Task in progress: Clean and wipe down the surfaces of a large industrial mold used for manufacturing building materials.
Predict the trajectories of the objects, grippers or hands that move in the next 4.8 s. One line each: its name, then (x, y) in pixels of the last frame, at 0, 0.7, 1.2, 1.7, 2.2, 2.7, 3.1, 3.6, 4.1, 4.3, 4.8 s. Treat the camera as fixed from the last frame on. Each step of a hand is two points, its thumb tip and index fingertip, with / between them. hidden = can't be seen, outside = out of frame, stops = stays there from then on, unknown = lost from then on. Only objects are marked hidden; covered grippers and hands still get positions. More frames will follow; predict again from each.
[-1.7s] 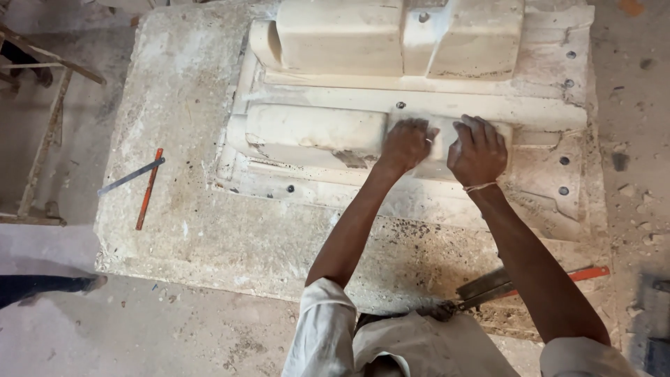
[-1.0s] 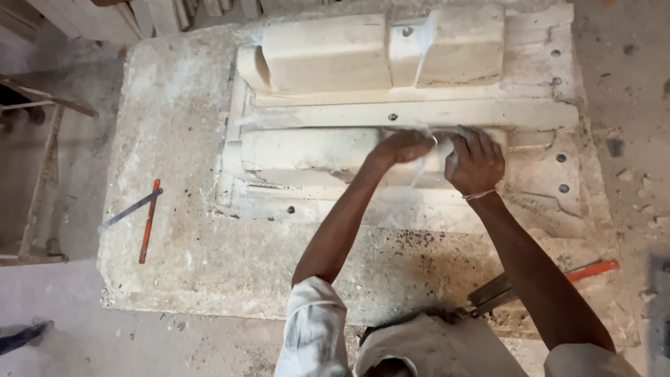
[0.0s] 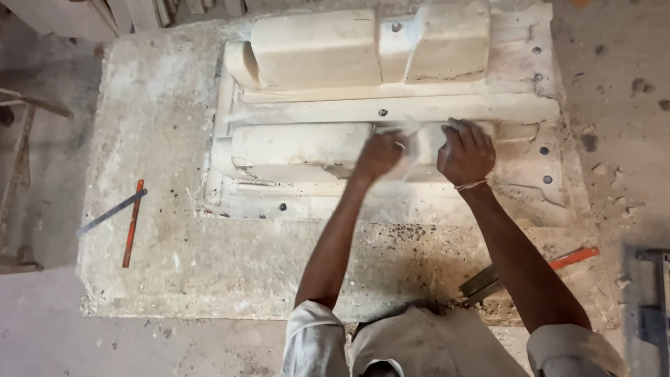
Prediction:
white wiping sheet: (406, 141) (399, 148) (395, 144) (411, 121) (409, 194) (407, 146) (412, 153) (416, 146) (422, 136) stops
left hand: (402, 142)/(402, 143) (422, 167)/(387, 146) (431, 173)/(386, 141) (416, 135)/(401, 118) (404, 210)/(398, 198) (399, 180)/(420, 143) (419, 201)/(411, 158) (409, 178)/(416, 143) (410, 153)/(410, 141) stops

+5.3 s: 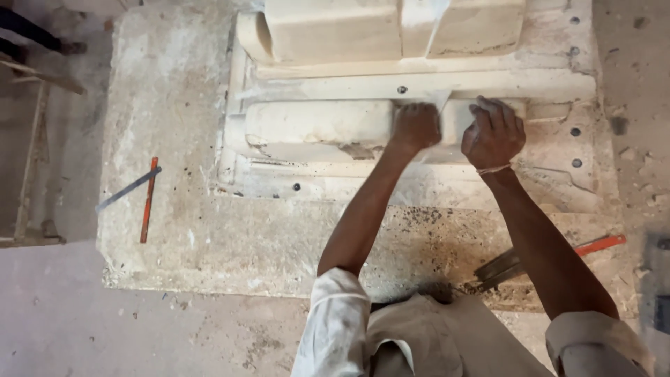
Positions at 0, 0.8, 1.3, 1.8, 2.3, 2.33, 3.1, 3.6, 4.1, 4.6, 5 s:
white wiping sheet: (435, 103) (438, 116) (442, 127) (421, 127) (417, 167) (419, 161) (472, 117) (467, 107) (424, 106) (462, 130) (467, 98)
left hand: (429, 129)/(427, 120) (417, 128)/(422, 127) (411, 150)/(428, 126) (434, 159)/(431, 123) (420, 174)/(412, 142) (423, 174)/(416, 139) (475, 142)/(446, 100) (470, 130)/(447, 92) (440, 130)/(421, 94) (464, 166)/(444, 122) (465, 121)/(447, 87)

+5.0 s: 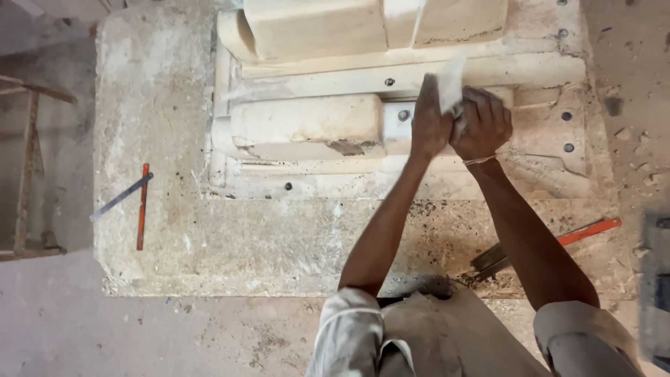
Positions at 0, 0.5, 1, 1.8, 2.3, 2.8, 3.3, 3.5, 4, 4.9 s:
white wiping sheet: (450, 84) (373, 206) (424, 170) (357, 89) (359, 77) (399, 92) (360, 111) (360, 78) (427, 141) (376, 113)
left hand: (450, 107)/(430, 74) (372, 215)/(376, 207) (382, 214)/(391, 184) (333, 89)/(331, 90) (331, 88)/(331, 90) (328, 87)/(328, 88) (329, 94)/(327, 90) (329, 93)/(327, 89) (328, 94)/(325, 87) (327, 93)/(322, 87)
right hand: (464, 103)/(461, 96) (458, 130)/(453, 123) (416, 184)/(417, 175) (358, 121)/(379, 81) (357, 99)/(376, 70) (384, 98)/(408, 72) (354, 134)/(376, 98) (355, 100)/(373, 67) (419, 164)/(431, 139) (365, 120)/(388, 90)

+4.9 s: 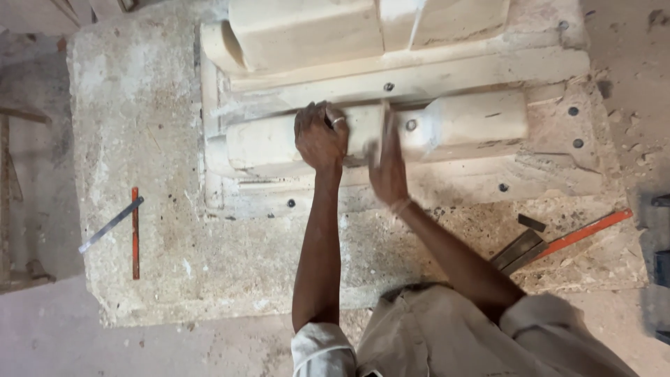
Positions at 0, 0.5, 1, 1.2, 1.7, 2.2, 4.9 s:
white wiping sheet: (382, 131) (394, 177) (397, 158) (392, 171) (384, 152) (391, 162) hidden
right hand: (371, 139)/(393, 107) (388, 186)/(390, 157) (396, 173)/(402, 145) (395, 194)/(401, 150) (391, 196)/(393, 149) (402, 192)/(408, 150) (364, 148)/(354, 139)

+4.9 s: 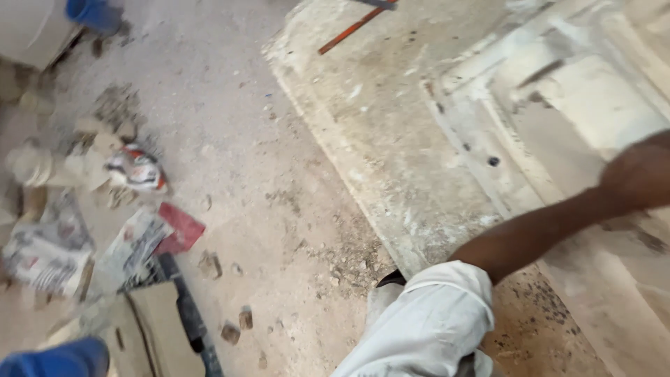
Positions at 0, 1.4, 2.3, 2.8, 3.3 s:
white wiping sheet: hidden outside (669, 266) outside outside
right hand: (621, 212)/(623, 195) outside (622, 270)/(639, 268) (663, 238)/outside (661, 235)/outside

